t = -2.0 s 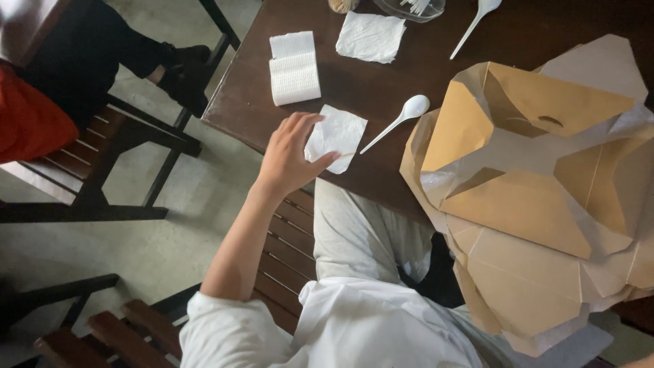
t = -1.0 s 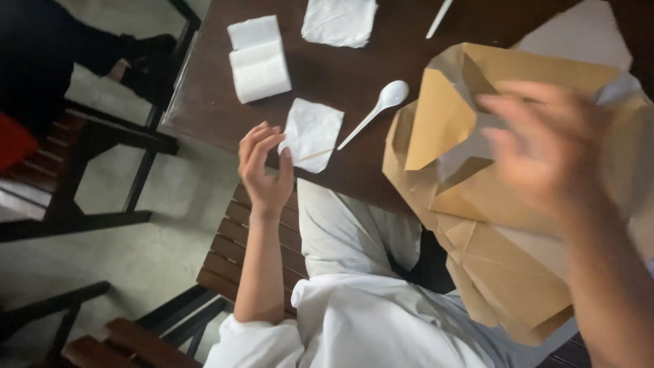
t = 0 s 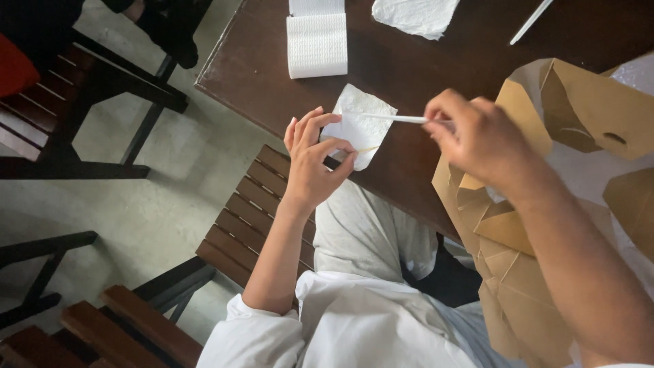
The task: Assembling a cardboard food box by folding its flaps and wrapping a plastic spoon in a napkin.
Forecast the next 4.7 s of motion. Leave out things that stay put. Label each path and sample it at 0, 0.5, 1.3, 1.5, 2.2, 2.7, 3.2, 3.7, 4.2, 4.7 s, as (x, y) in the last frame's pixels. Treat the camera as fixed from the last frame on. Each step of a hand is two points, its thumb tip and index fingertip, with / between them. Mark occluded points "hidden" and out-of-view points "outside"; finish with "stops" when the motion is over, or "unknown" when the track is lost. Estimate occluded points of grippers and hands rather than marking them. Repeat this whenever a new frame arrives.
white plastic spoon: (409, 120) (369, 149) hidden hidden hidden hidden hidden hidden hidden hidden
left hand: (355, 155)/(351, 156) (328, 156)/(329, 147) (361, 176)/(353, 157) (367, 184)/(356, 161) (357, 166)/(351, 167) (362, 174)/(353, 170) (355, 167)/(352, 167) (357, 170)/(352, 160) (356, 166)/(349, 165) (355, 164)/(348, 165)
right hand: (430, 128)/(432, 117) (381, 144)/(380, 145) (372, 154)/(370, 155) (373, 155)/(370, 156) (372, 170)/(370, 167) (369, 166)/(371, 168) (370, 167)/(367, 162) (366, 165)/(368, 163) (363, 164)/(373, 168) (369, 163)/(372, 164)

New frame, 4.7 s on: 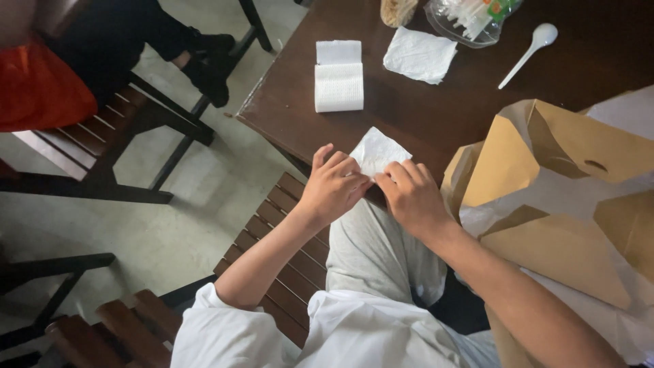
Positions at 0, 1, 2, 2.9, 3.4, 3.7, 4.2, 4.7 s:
white paper napkin: (378, 153) (380, 156) (380, 146) (384, 155) (387, 152) (385, 146) (390, 148) (393, 150)
left hand: (368, 183)/(362, 183) (374, 192)/(372, 171) (373, 173)/(375, 166) (374, 185)/(382, 159) (376, 174)/(375, 165) (377, 167)/(373, 161) (378, 168)/(378, 158) (377, 155)/(377, 151)
right hand: (381, 181)/(383, 183) (381, 184)/(384, 185) (382, 171)/(388, 171) (387, 178)/(390, 177) (393, 173)/(391, 176) (393, 163)/(394, 166) (404, 169)/(401, 168) (402, 160)/(408, 156)

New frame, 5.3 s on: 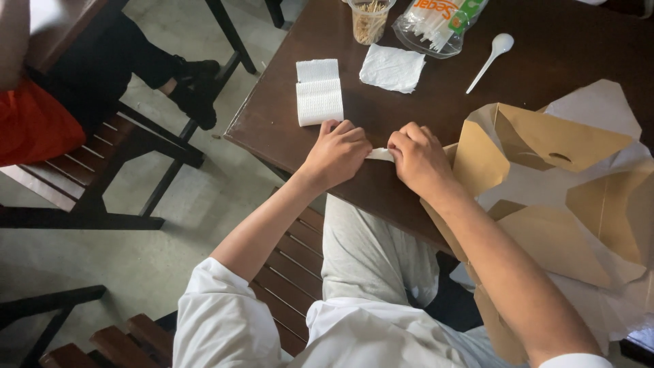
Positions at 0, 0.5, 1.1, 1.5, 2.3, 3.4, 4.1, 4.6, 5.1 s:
white plastic spoon: hidden hidden (512, 259) (571, 362) outside (600, 203) (626, 219) stops
white paper napkin: (380, 154) (391, 144) (530, 339) outside outside (649, 238) outside stops
brown cardboard food box: (547, 186) (547, 186) (547, 186) (547, 186) (547, 186) (546, 198) (543, 193) (543, 197) (527, 194)
left hand: (366, 156)/(365, 153) (371, 152)/(368, 149) (460, 230)/(466, 226) (504, 251)/(489, 267) (509, 230)/(500, 199) (477, 192)/(479, 163) (470, 191)/(464, 151) (490, 208)/(501, 161) (488, 277)/(505, 207)
right hand: (390, 151)/(393, 149) (406, 153)/(408, 135) (453, 227)/(471, 222) (485, 263)/(488, 268) (606, 246)/(603, 250) (558, 189)/(559, 201) (630, 237)/outside (632, 247)/outside (566, 174)/(572, 133)

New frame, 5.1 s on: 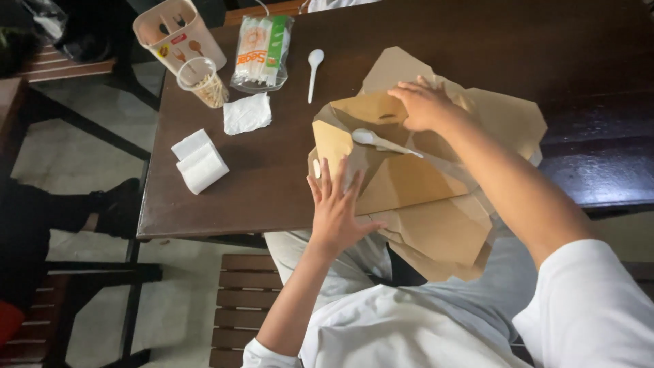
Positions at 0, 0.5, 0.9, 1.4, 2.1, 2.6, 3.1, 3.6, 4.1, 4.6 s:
brown cardboard food box: (393, 151) (399, 150) (405, 147) (408, 157) (415, 152) (410, 149) (400, 148) (398, 148) (398, 149) (427, 132)
left hand: (384, 228)/(362, 171) (380, 218)/(363, 195) (380, 200)/(359, 182) (381, 202)/(367, 173) (385, 197)/(387, 142) (385, 196)/(386, 135) (381, 200)/(386, 134) (381, 201)/(383, 134) (366, 136)/(371, 125) (384, 133)/(386, 127)
right hand: (403, 123)/(390, 95) (406, 88)/(397, 86) (421, 99)/(420, 98) (430, 117)/(422, 113) (437, 128)/(430, 114) (473, 139)/(481, 134) (448, 145)/(454, 134) (432, 171)/(446, 154) (443, 168)/(452, 155) (482, 109)/(484, 98)

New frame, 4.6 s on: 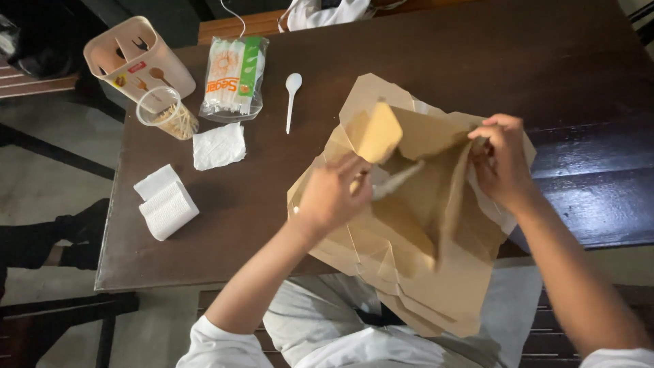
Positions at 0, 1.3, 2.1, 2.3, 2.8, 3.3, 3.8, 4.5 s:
brown cardboard food box: (414, 174) (416, 192) (404, 193) (403, 196) (408, 209) (402, 211) (397, 206) (394, 206)
left hand: (368, 180)/(369, 173) (389, 220)/(383, 171) (372, 166)/(392, 145) (372, 175)/(389, 157) (369, 176)/(385, 160) (368, 169)/(380, 155) (369, 171)/(384, 155) (382, 187)/(389, 173)
right hand: (472, 149)/(475, 139) (430, 207)/(459, 164) (423, 217)/(454, 195) (427, 211)/(458, 199) (426, 177)/(430, 152) (435, 210)/(442, 150) (438, 250)/(429, 236) (422, 217)/(427, 219)

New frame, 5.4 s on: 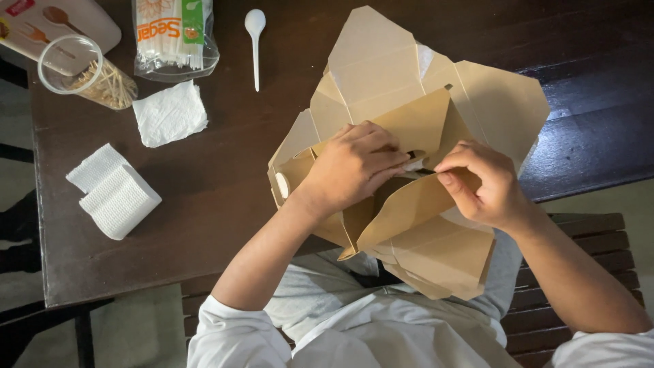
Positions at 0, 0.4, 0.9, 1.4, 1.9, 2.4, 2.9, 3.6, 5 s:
brown cardboard food box: (401, 172) (399, 178) (395, 187) (394, 188) (395, 187) (390, 187) (387, 191) (386, 189) (392, 176)
left hand: (407, 171)/(401, 160) (402, 176)/(404, 169) (398, 173)/(398, 179) (392, 177)/(395, 183) (389, 181)/(390, 185) (393, 179)/(388, 190) (387, 172)/(389, 183) (396, 174)/(394, 183) (397, 191)/(385, 208)
right hand: (439, 171)/(436, 172) (437, 167)/(429, 174) (436, 181)/(430, 181) (428, 174)/(421, 177) (430, 173)/(419, 184) (432, 168)/(421, 174) (425, 168)/(420, 165) (407, 186)/(412, 176) (414, 194)/(410, 180)

